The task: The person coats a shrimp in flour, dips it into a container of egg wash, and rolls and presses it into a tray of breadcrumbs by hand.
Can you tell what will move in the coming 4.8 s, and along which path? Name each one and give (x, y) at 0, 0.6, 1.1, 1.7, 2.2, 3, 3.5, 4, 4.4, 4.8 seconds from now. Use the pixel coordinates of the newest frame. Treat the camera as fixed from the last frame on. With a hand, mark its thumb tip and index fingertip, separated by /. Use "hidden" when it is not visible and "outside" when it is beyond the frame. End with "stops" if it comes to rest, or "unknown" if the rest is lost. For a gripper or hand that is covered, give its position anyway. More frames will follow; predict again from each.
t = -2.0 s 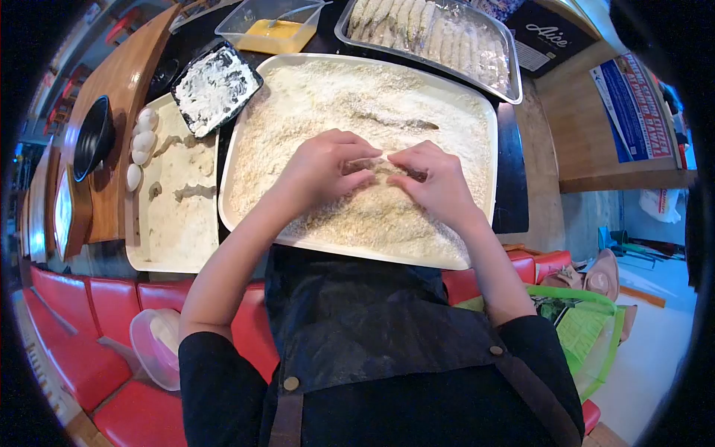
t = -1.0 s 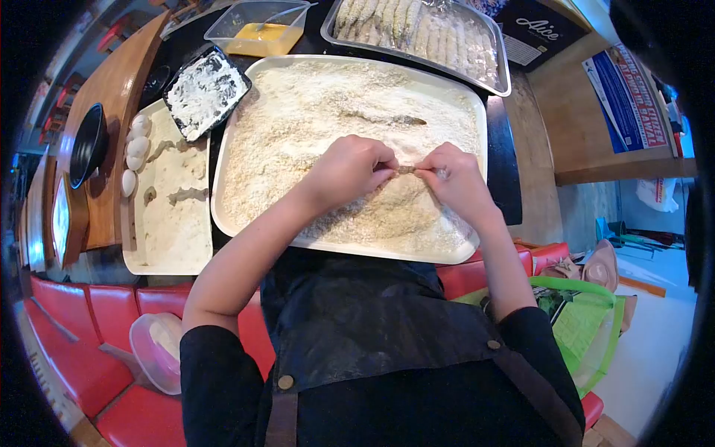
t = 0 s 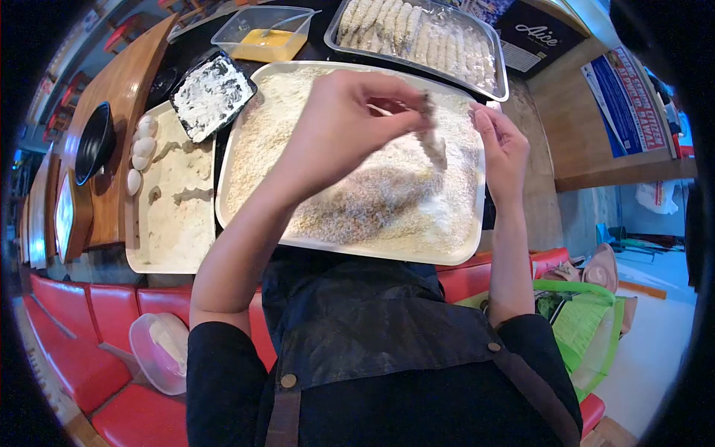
breadcrumb-coated shrimp: (432, 136) (349, 138) (349, 138) (362, 150) (353, 163) (360, 169) (360, 163) (368, 164) (361, 165) (350, 166)
left hand: (412, 121)/(415, 108) (318, 206)/(328, 175) (383, 175)/(392, 161) (350, 160)/(363, 147) (318, 169)/(330, 150) (354, 174)/(359, 162) (356, 174)/(364, 160) (358, 174)/(365, 160) (349, 176)/(356, 161) (343, 175)/(348, 159)
right hand: (475, 114)/(470, 107) (373, 213)/(368, 185) (414, 181)/(406, 172) (379, 165)/(377, 154) (383, 183)/(379, 160) (377, 177)/(375, 162) (377, 175)/(377, 167) (374, 178)/(376, 167) (367, 177)/(368, 166) (359, 176)/(360, 163)

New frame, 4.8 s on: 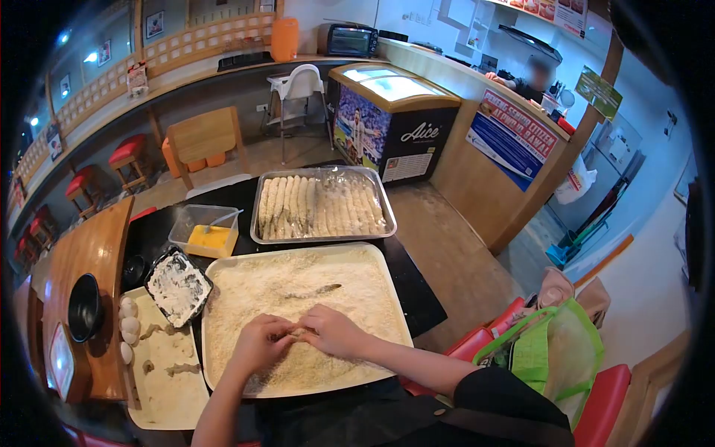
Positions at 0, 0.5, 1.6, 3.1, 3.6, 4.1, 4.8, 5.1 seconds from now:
breadcrumb-coated shrimp: (293, 333) (284, 334) (284, 325) (295, 328) (284, 331) (277, 335) (266, 333) (273, 331)
left hand: (292, 339)/(292, 327) (278, 341)/(279, 331) (261, 332)/(263, 322) (290, 336)/(291, 322) (283, 337)/(284, 325) (270, 337)/(272, 328) (258, 337)/(259, 329) (252, 337)/(254, 322)
right hand: (303, 337)/(301, 328) (292, 340)/(293, 334) (317, 334)/(312, 319) (303, 335)/(303, 328) (293, 335)/(296, 331) (282, 334)/(284, 333) (265, 337)/(268, 331) (294, 332)/(292, 319)

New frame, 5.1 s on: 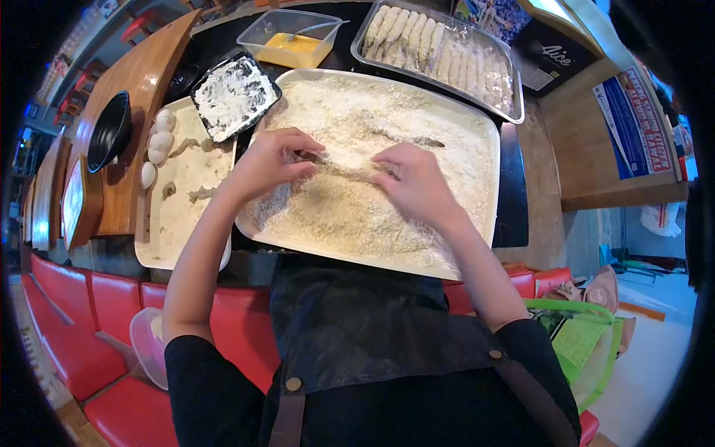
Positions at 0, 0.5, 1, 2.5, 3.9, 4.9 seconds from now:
breadcrumb-coated shrimp: (344, 169) (369, 172) (370, 181) (380, 177) (372, 179) (379, 161)
left hand: (312, 169)/(322, 151) (362, 183)/(375, 166) (365, 184)/(374, 176) (393, 186)/(407, 173) (355, 180)/(364, 168) (364, 197)/(375, 183)
right hand: (370, 180)/(374, 162) (389, 187)/(389, 175) (389, 195)/(390, 177) (423, 191)/(423, 175) (385, 186)/(383, 170) (445, 192)/(441, 179)

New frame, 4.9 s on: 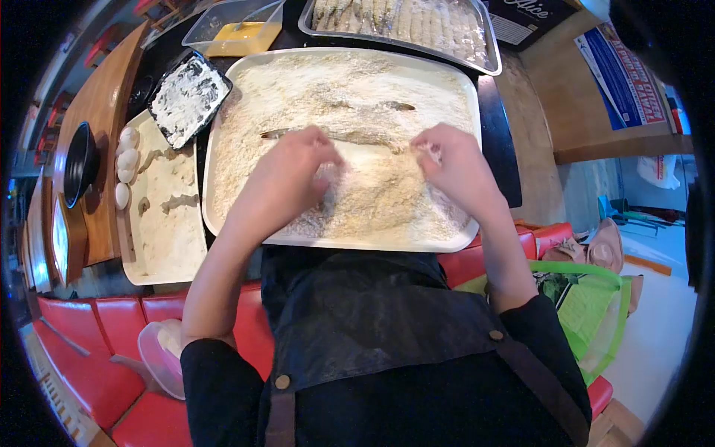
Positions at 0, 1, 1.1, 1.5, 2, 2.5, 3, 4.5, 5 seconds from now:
breadcrumb-coated shrimp: (338, 136) (331, 144) (326, 142) (321, 141) (325, 144) (335, 142) (339, 148) (336, 149) (326, 135)
left hand: (328, 178)/(338, 160) (299, 154)/(307, 129) (299, 154)/(306, 133) (306, 147)/(314, 129) (303, 155)/(306, 137) (322, 154)/(325, 130) (358, 160)/(363, 139) (344, 159)/(349, 137) (321, 191)/(315, 156)
right hand: (419, 159)/(414, 144) (368, 150)/(362, 130) (352, 154)/(349, 134) (343, 148)/(345, 139) (358, 150)/(354, 131) (393, 153)/(383, 131) (395, 148)/(386, 136) (397, 153)/(398, 138) (381, 205)/(380, 168)

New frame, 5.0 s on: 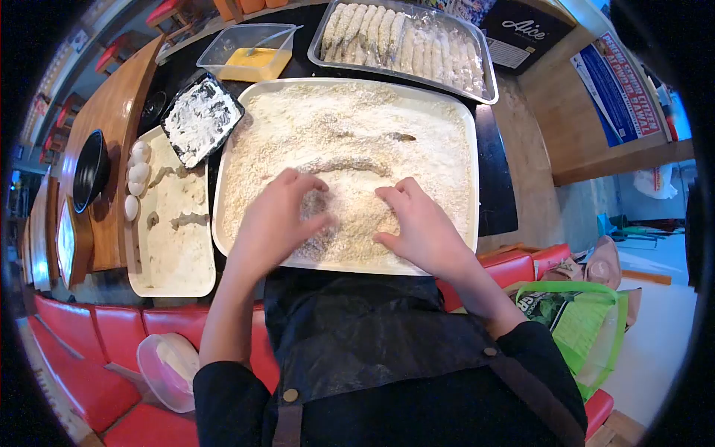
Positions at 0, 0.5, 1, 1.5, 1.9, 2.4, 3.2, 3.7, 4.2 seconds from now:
breadcrumb-coated shrimp: (333, 164) (333, 164) (350, 166) (342, 168) (326, 196) (327, 188) stops
left hand: (327, 217)/(322, 183) (360, 182)/(372, 165) (354, 172)/(362, 158) (341, 172)/(345, 160) (324, 203)/(332, 182) (328, 196)/(334, 174) (321, 187)/(325, 168) (333, 189)/(336, 176) (333, 188)/(335, 176)
right hand: (383, 231)/(383, 197) (397, 184)/(390, 168) (377, 176)/(379, 167) (360, 174)/(362, 164) (357, 203)/(351, 179) (357, 191)/(352, 175) (357, 192)/(360, 179) stops

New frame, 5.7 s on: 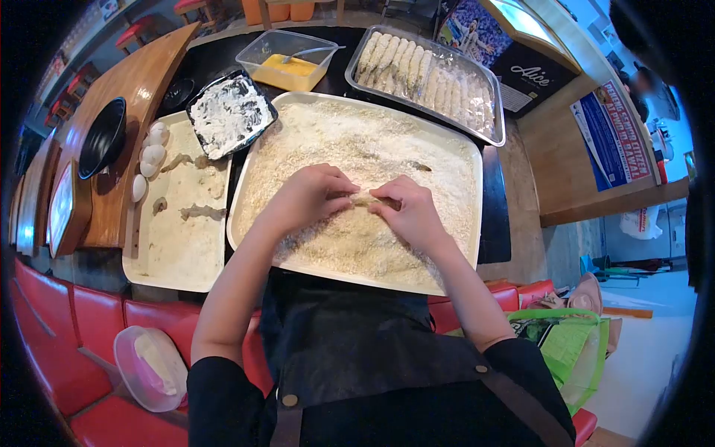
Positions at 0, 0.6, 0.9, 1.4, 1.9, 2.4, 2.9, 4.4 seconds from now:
breadcrumb-coated shrimp: (357, 198) (351, 200) (352, 199) (361, 202) (372, 196) (370, 200) (355, 194) (326, 177)
left hand: (348, 206)/(355, 190) (327, 204)/(332, 187) (328, 210)/(333, 187) (348, 214)/(357, 194) (356, 205)/(362, 189) (346, 209)/(354, 190) (320, 168)/(315, 169) (291, 149)/(290, 141)
right hand: (373, 210)/(375, 195) (380, 211)/(380, 191) (384, 215)/(384, 198) (378, 213)/(375, 195) (385, 210)/(381, 192) (386, 213)/(382, 197) (389, 177)/(387, 164) (326, 193)/(309, 148)

